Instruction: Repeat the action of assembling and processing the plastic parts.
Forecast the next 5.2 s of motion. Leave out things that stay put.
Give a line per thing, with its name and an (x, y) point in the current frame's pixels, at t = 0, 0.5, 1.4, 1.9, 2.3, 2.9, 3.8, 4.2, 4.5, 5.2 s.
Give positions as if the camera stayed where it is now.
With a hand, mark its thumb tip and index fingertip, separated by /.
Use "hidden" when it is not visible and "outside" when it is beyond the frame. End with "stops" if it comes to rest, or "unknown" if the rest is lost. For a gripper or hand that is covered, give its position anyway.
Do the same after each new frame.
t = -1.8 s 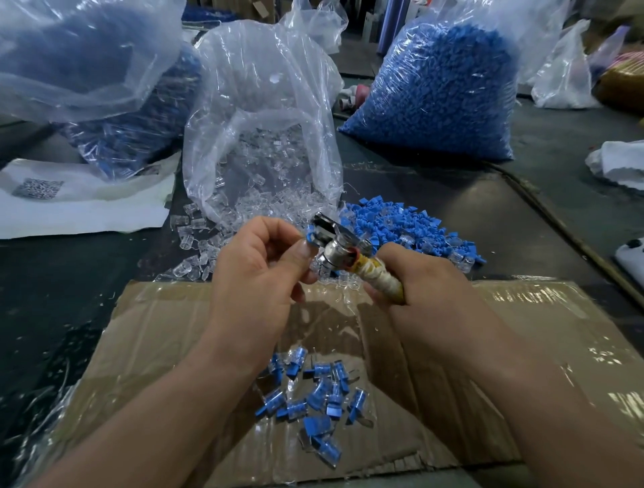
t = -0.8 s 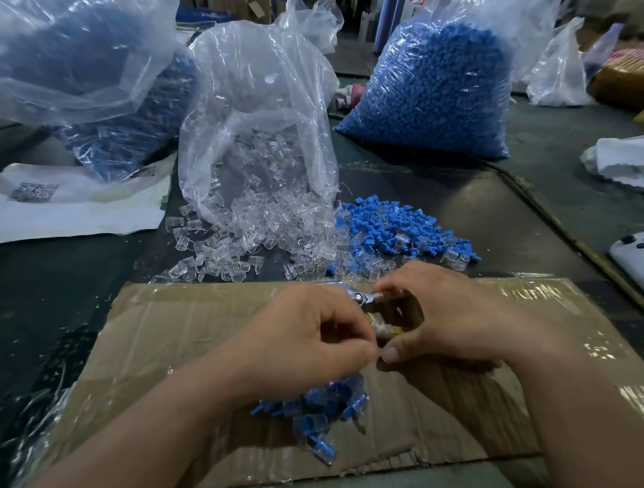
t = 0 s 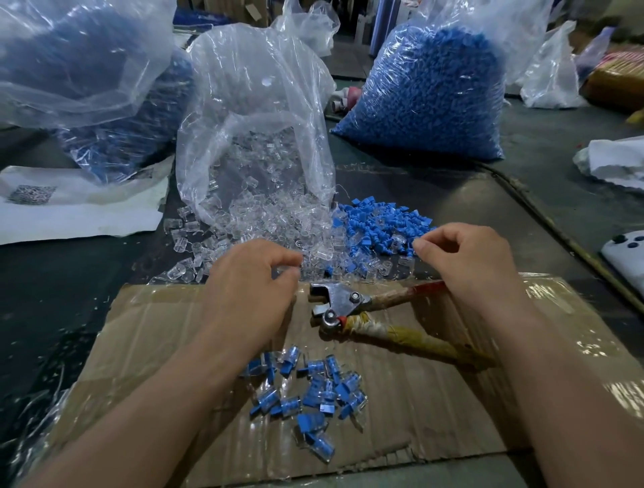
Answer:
small blue plastic part: hidden hidden (404, 240) (334, 261) (332, 266) (332, 273) (339, 277) (340, 275) (339, 277) (316, 252)
left hand: (296, 260)/(307, 249) (300, 261)/(306, 229) (319, 265)/(318, 270) (325, 271)/(323, 261) (327, 273)/(329, 261) (327, 280)/(326, 271) (324, 285)/(329, 278) (338, 285)/(333, 273) (336, 289)/(333, 278) (309, 260)/(312, 258)
right hand: (409, 237)/(417, 251) (409, 235)/(407, 224) (397, 240)/(393, 233) (331, 268)/(334, 258) (327, 273)/(325, 261) (320, 287)/(319, 243) (334, 277)/(327, 256) (336, 274)/(327, 254) (336, 278)/(327, 256) (376, 350)/(357, 272)

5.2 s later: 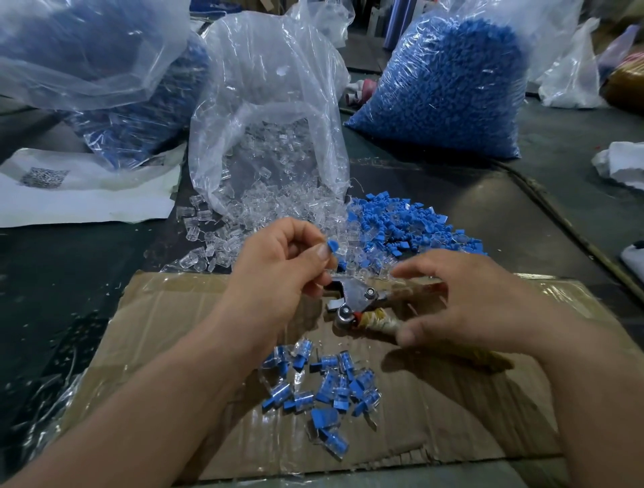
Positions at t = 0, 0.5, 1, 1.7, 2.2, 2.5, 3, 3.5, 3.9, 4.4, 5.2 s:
pliers with taped handles: (374, 310) (376, 294) (395, 239) (375, 255) (374, 256) (372, 256) (375, 271) (389, 307) (375, 306) stops
small blue plastic part: (332, 246) (322, 238) (322, 233) (322, 232) (326, 235) (323, 233) (314, 226) (375, 364) (387, 375) stops
left hand: (326, 253)/(330, 251) (317, 243)/(324, 242) (317, 237)/(324, 235) (317, 236)/(325, 234) (321, 238)/(328, 239) (318, 238)/(328, 241) (313, 233)/(318, 232) (400, 347)/(401, 345) (289, 241)/(293, 214) (293, 236)/(290, 246) (326, 249)/(325, 248)
right hand: (394, 347)/(373, 268) (394, 300)/(381, 290) (394, 261)/(404, 245) (379, 277)/(379, 265) (373, 274)/(378, 270) (373, 272)/(380, 273) (383, 289)/(377, 274) (374, 352)/(365, 279) (383, 281)/(390, 271) (434, 223)/(436, 238) (412, 244)/(404, 232)

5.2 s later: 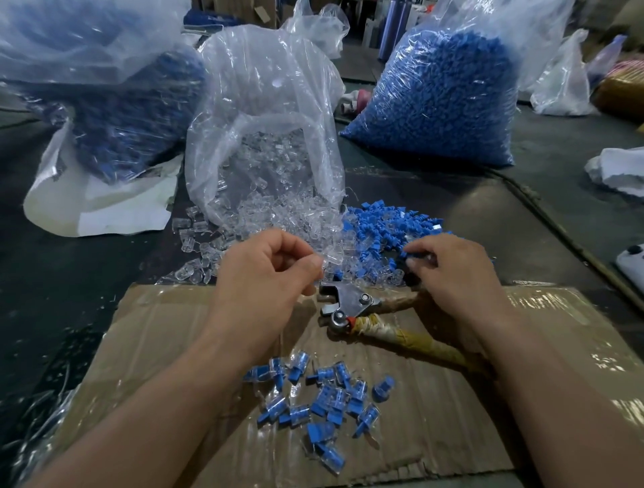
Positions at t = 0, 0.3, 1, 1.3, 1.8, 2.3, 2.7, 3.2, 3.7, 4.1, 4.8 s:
pliers with taped handles: (370, 316) (370, 316) (370, 316) (370, 316) (370, 316) (370, 316) (370, 316) (370, 316) (373, 305) (404, 250) (372, 267)
small blue plastic part: (406, 253) (396, 250) (343, 278) (341, 280) (346, 280) (347, 286) (349, 292) (328, 260) (321, 253) (321, 248) (325, 246)
small clear plastic part: (320, 261) (329, 268) (337, 281) hidden hidden hidden hidden hidden hidden hidden hidden
left hand: (321, 260)/(320, 259) (331, 273)/(328, 264) (343, 284)/(345, 280) (338, 281)/(340, 276) (346, 294)/(343, 283) (341, 304)/(344, 291) (348, 304)/(348, 291) (326, 269)/(326, 269) (315, 263)/(315, 258) (317, 257)/(320, 253) (320, 255)/(325, 253)
right hand: (407, 253)/(399, 241) (391, 255)/(381, 230) (335, 286)/(338, 283) (332, 288)/(327, 270) (336, 297)/(330, 262) (343, 290)/(336, 253) (341, 297)/(332, 269) (393, 378)/(368, 294) (387, 302)/(379, 294) (396, 263)/(407, 261) (367, 283)/(378, 275)

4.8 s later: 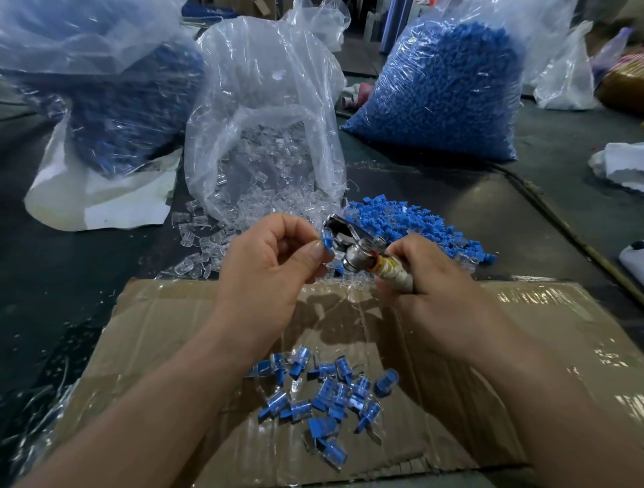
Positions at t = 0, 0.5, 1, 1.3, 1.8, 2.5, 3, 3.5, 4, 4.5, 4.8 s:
pliers with taped handles: (374, 262) (368, 265) (367, 266) (375, 266) (389, 306) (373, 311) stops
small blue plastic part: (327, 240) (323, 240) (322, 241) (325, 244) (373, 342) (338, 366) (338, 366) (338, 366) (338, 366) hidden hidden
small blue plastic part: hidden hidden hidden hidden hidden hidden hidden hidden hidden (385, 244) (354, 262)
left hand: (322, 249)/(328, 247) (318, 249)/(324, 249) (317, 251)/(322, 250) (317, 250)/(321, 246) (383, 334)/(393, 329) (285, 249)/(284, 208) (289, 257)/(287, 247) (320, 264)/(314, 268) (335, 274)/(341, 271) (340, 276)/(337, 274) (343, 277)/(335, 273)
right hand: (369, 278)/(380, 270) (365, 280)/(381, 283) (360, 282)/(382, 286) (377, 284)/(377, 278) (359, 327)/(363, 288) (419, 240)/(427, 250) (426, 234)/(423, 237) (387, 261)/(382, 245) (381, 263)/(385, 260) (370, 251)/(374, 243) (348, 266)/(352, 257)

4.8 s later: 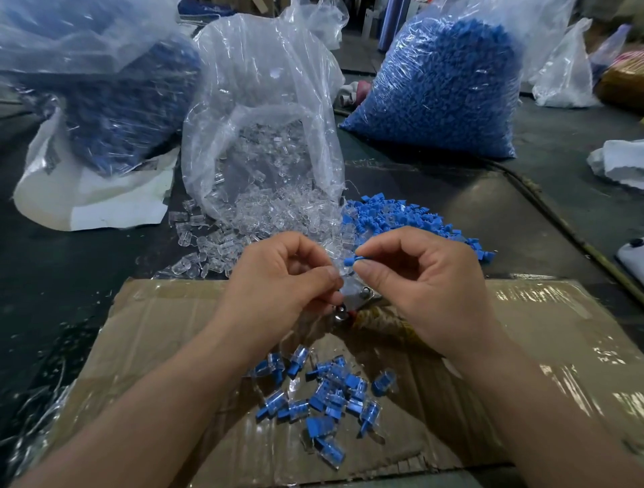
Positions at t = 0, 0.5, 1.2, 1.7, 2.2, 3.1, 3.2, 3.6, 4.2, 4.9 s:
pliers with taped handles: (364, 312) (364, 312) (364, 312) (364, 312) (364, 312) (367, 297) (367, 296) (394, 240) (367, 259) (364, 264)
small blue plastic part: (351, 261) (347, 263) (351, 266) (343, 279) (343, 282) (328, 254) (328, 253) (315, 240) stops
left hand: (341, 276)/(333, 272) (340, 269)/(336, 262) (352, 277)/(346, 266) (344, 296)/(342, 281) (342, 298)/(344, 283) (327, 269)/(325, 265) (326, 267)/(323, 261) (312, 253)/(310, 247) (311, 248)/(313, 245) (312, 254)/(315, 250)
right hand: (346, 265)/(350, 256) (349, 267)/(348, 266) (341, 275)/(334, 250) (332, 290)/(331, 249) (332, 291)/(331, 250) (386, 296)/(376, 282) (382, 293)/(375, 274) (392, 261)/(396, 263) (368, 285)/(369, 269) (371, 284)/(379, 283)

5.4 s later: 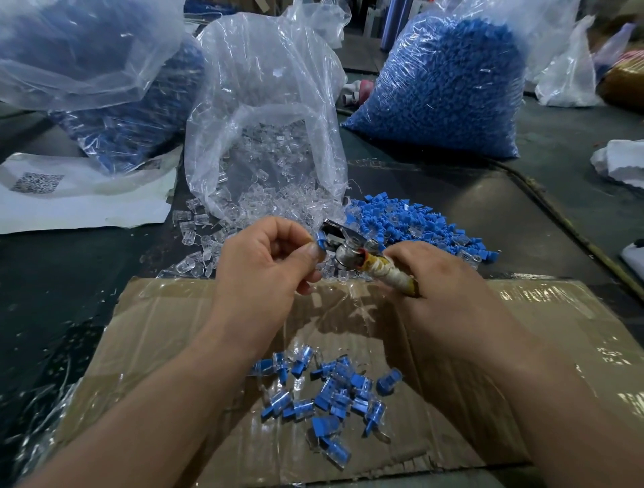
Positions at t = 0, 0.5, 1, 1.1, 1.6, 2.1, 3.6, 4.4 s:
pliers with taped handles: (366, 261) (390, 306) (368, 304) (368, 306) (374, 309) stops
small blue plastic part: (321, 239) (369, 323) (379, 348) stops
small clear plastic part: hidden hidden hidden hidden hidden hidden (333, 249) (341, 266)
left hand: (315, 250)/(317, 247) (374, 319)/(379, 307) (338, 265)/(338, 275) (305, 247)/(313, 243) (267, 262)/(283, 235) (294, 250)/(295, 244) (328, 252)/(333, 251) (349, 273)/(343, 265)
right hand: (376, 283)/(373, 269) (367, 321)/(375, 293) (370, 347)/(365, 282) (373, 351)/(363, 276) (380, 277)/(387, 266) (430, 233)/(426, 232) (400, 234)/(400, 229) (335, 275)/(351, 276)

